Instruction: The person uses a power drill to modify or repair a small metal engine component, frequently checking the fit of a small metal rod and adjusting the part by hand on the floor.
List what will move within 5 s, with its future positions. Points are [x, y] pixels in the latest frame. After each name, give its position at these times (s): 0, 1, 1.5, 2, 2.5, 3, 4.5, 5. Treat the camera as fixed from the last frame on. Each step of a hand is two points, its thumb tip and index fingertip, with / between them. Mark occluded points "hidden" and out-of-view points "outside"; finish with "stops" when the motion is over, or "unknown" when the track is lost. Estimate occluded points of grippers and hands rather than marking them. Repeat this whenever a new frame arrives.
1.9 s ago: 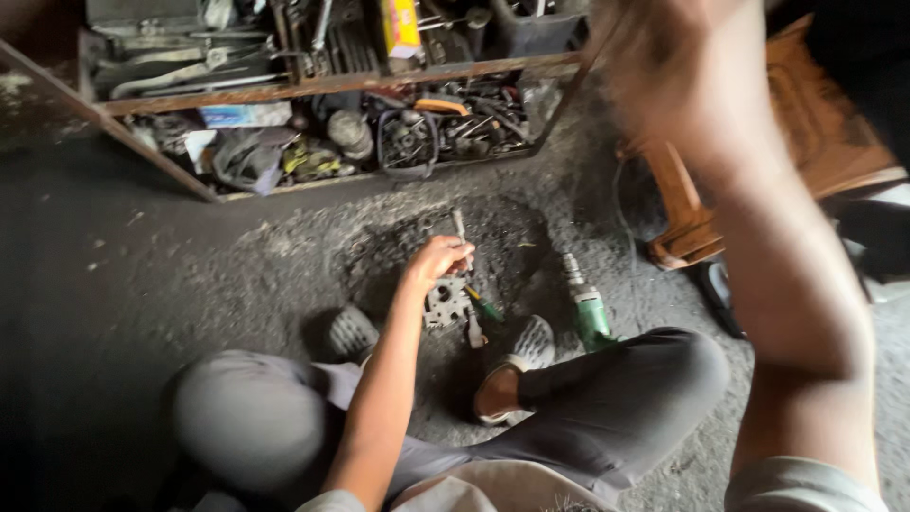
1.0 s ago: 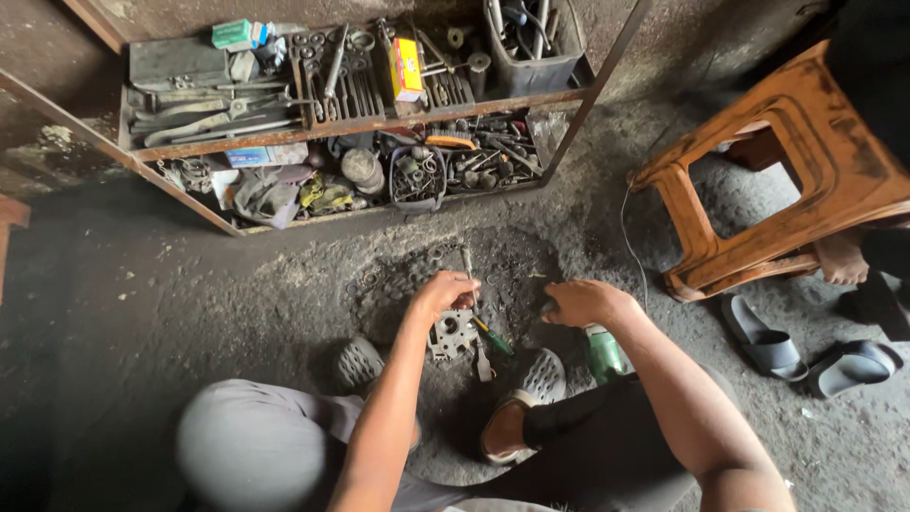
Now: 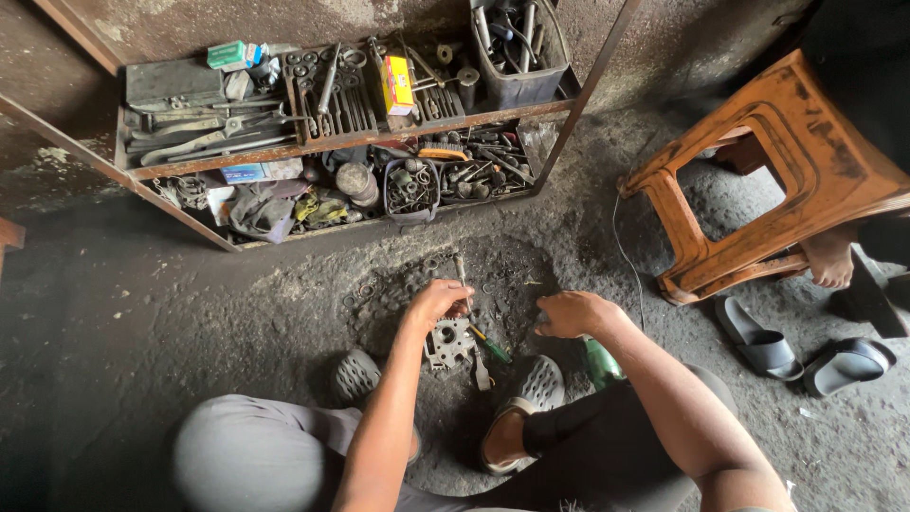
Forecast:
green power drill: [601, 360] [601, 360] [601, 360] [601, 353] [597, 353] [577, 351] [476, 352] [476, 353]
thin metal rod bit: [462, 273] [464, 271] [467, 272] [459, 264] [454, 263] [453, 264] [399, 231] [395, 246]
left hand: [470, 290]/[470, 298] [472, 290]/[473, 297] [473, 289]/[474, 295] [469, 278]/[474, 284] [464, 278]/[468, 285] [463, 277]/[467, 278] [412, 250]/[425, 250] [404, 254]/[416, 258]
right hand: [538, 332]/[546, 310] [680, 15]/outside [535, 82]/[532, 16] [626, 428]/[598, 380] [610, 404]/[600, 355] [593, 383]/[578, 338] [537, 382]/[509, 355] [535, 381]/[507, 357]

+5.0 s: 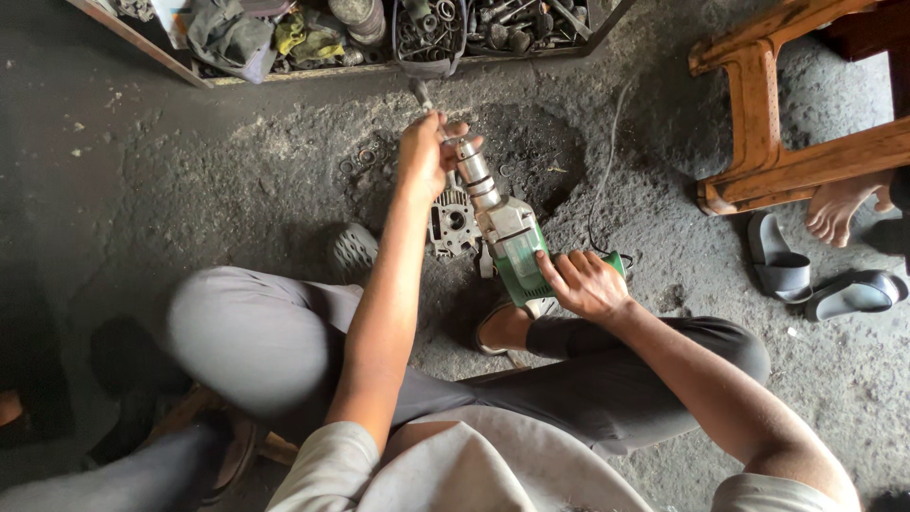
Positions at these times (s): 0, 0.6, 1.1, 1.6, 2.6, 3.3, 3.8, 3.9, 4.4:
thin metal rod bit: [425, 100] [429, 80] [447, 79] [449, 82] [441, 87] [442, 104] [441, 114] [440, 119] [447, 158]
left hand: [435, 112]/[449, 120] [447, 103]/[457, 105] [466, 118]/[474, 123] [454, 112]/[472, 106] [447, 116]/[465, 119] [498, 162]/[489, 161] [492, 162]/[484, 160] [492, 166]/[484, 163] [485, 170]/[482, 175]
right hand: [561, 279]/[539, 250] [568, 276]/[544, 248] [569, 275]/[542, 247] [566, 276]/[541, 247] [565, 277]/[538, 246] [560, 265]/[532, 244] [562, 267]/[529, 246] [562, 268]/[531, 246] [567, 296]/[549, 238]

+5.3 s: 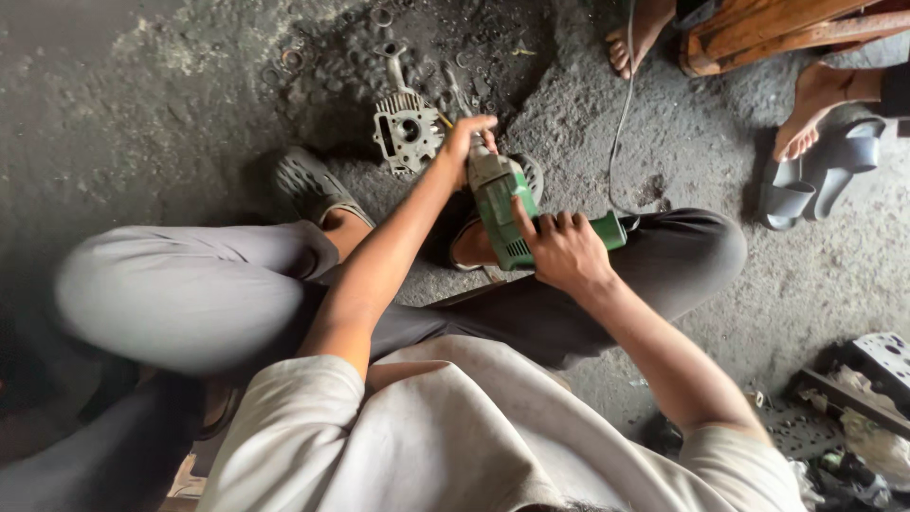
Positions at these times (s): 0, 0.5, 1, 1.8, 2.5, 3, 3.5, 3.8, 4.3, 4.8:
green power drill: [505, 206] [519, 219] [495, 205] [496, 202] [491, 195] [493, 198] [494, 175] [487, 150] [490, 161] [520, 199]
thin metal rod bit: [459, 97] [492, 135] [462, 125] [460, 127] [461, 120] [461, 127] [439, 44] outside outside [447, 120]
left hand: [492, 119]/[486, 127] [516, 169]/[516, 172] [485, 153]/[484, 156] [485, 155]/[485, 159] [481, 146]/[483, 152] [481, 148]/[483, 155] [478, 90]/[476, 100] [472, 56]/[464, 57] [484, 61]/[475, 67] [409, 73]/[386, 76]
right hand: [545, 245]/[519, 193] [547, 259]/[533, 197] [511, 247]/[507, 183] [523, 238]/[504, 188] [514, 235]/[498, 184] [528, 224]/[501, 181] [529, 212]/[510, 163] [528, 183]/[530, 143] [531, 199]/[532, 151] [546, 258]/[550, 195]

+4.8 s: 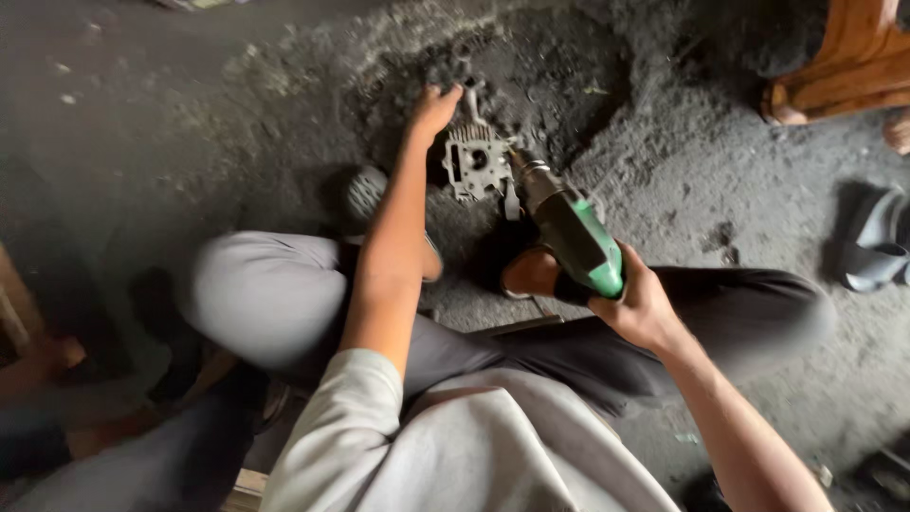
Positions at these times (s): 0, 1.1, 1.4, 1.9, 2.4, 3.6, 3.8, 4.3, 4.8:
green power drill: [573, 233] [518, 269] [487, 263] [543, 245] [519, 229] [539, 215] [531, 222] [513, 210] [569, 154]
thin metal rod bit: [506, 145] [456, 174] [450, 178] [453, 186] [434, 156] [439, 157] [443, 158] [440, 161] [447, 157]
finned metal cylinder head with pipe: [476, 161] [443, 162] [442, 168] [434, 170] [418, 154] [416, 152] [423, 153] [432, 155] [429, 143]
left hand: [462, 81]/[436, 79] [443, 99]/[435, 108] [449, 103]/[439, 111] [441, 91]/[434, 96] [425, 76]/[416, 77] [434, 79]/[426, 78] [434, 79]/[426, 77] [436, 84]/[431, 84] [445, 90]/[434, 91]
right hand: [594, 297]/[604, 232] [564, 316]/[539, 253] [527, 322]/[522, 244] [548, 303]/[555, 253] [530, 287]/[541, 233] [554, 271]/[552, 239] [549, 274]/[558, 223] [530, 267]/[532, 203] [590, 191]/[586, 180]

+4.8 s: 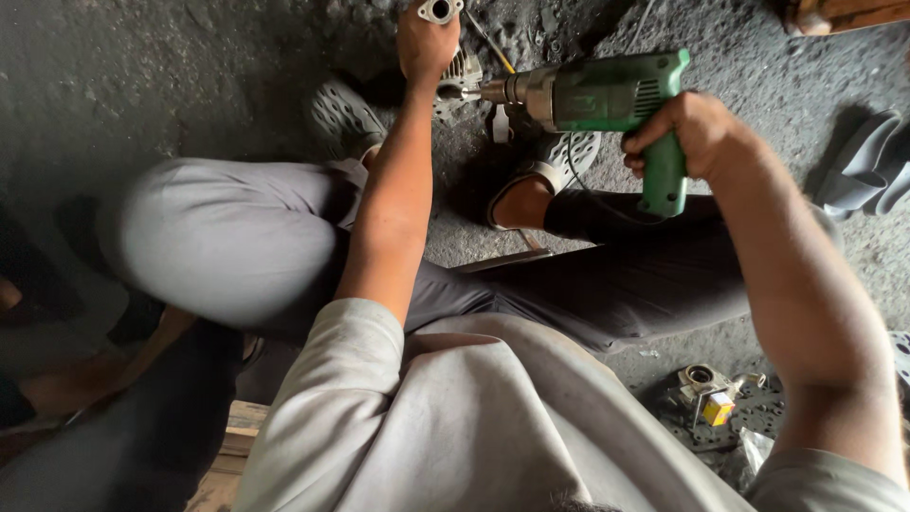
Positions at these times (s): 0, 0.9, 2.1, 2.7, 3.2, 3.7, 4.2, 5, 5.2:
green power drill: [604, 97] [594, 106] [518, 179] [519, 182] [526, 177] [515, 164] [507, 158] [517, 182] [520, 170]
thin metal rod bit: [459, 94] [459, 88] [454, 106] [451, 83] [466, 89] [444, 78] [441, 77] [461, 85] [457, 80]
finned metal cylinder head with pipe: [456, 81] [450, 81] [442, 84] [433, 73] stops
left hand: [454, 5]/[440, 5] outside outside outside outside outside/[378, 12] [376, 5]/[371, 20] outside/[366, 7] outside/[367, 8]
right hand: [626, 144]/[619, 130] [620, 164]/[630, 133] [537, 213]/[509, 191] [544, 212]/[514, 172] [576, 239]/[571, 157] [572, 222]/[562, 141] [563, 211]/[547, 131] [561, 198]/[533, 154] [582, 203]/[547, 147]

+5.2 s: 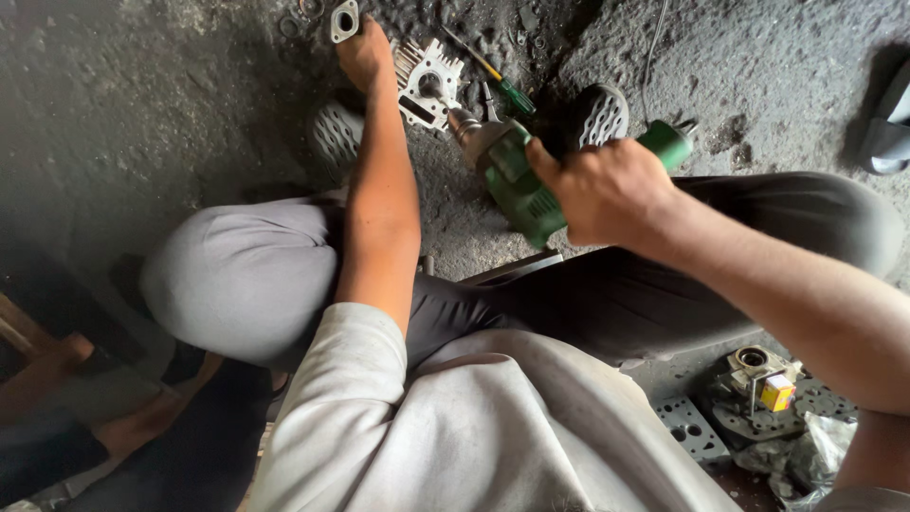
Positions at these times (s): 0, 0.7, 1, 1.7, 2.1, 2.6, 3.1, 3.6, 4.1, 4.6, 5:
green power drill: [518, 176] [507, 204] [463, 211] [567, 97] [593, 111] [562, 138] [543, 147] [479, 171] [470, 178] [525, 44] [575, 35]
thin metal rod bit: [439, 95] [432, 106] [425, 114] [459, 104] [452, 101] [443, 97] [435, 93] [426, 62] [427, 58] [424, 49] [438, 38]
finned metal cylinder head with pipe: [428, 84] [427, 91] [431, 91] [430, 91] [416, 50] [413, 47] [421, 25] [423, 16] [426, 18] [423, 17] [418, 20]
left hand: [366, 17]/[357, 28] [375, 14]/[362, 22] [377, 15]/[368, 21] [403, 3]/[400, 16] outside [376, 40]/[367, 45] outside/[381, 25] outside/[383, 8] outside/[387, 3] outside/[388, 5] outside
right hand: [586, 203]/[543, 148] [553, 223]/[519, 189] [511, 253]/[489, 179] [573, 149]/[564, 133] [601, 170]/[610, 113] [586, 197]/[581, 144] [569, 222]/[567, 142] [523, 236]/[507, 156] [510, 239]/[485, 163] [548, 98]/[549, 74] [604, 48]/[592, 48]

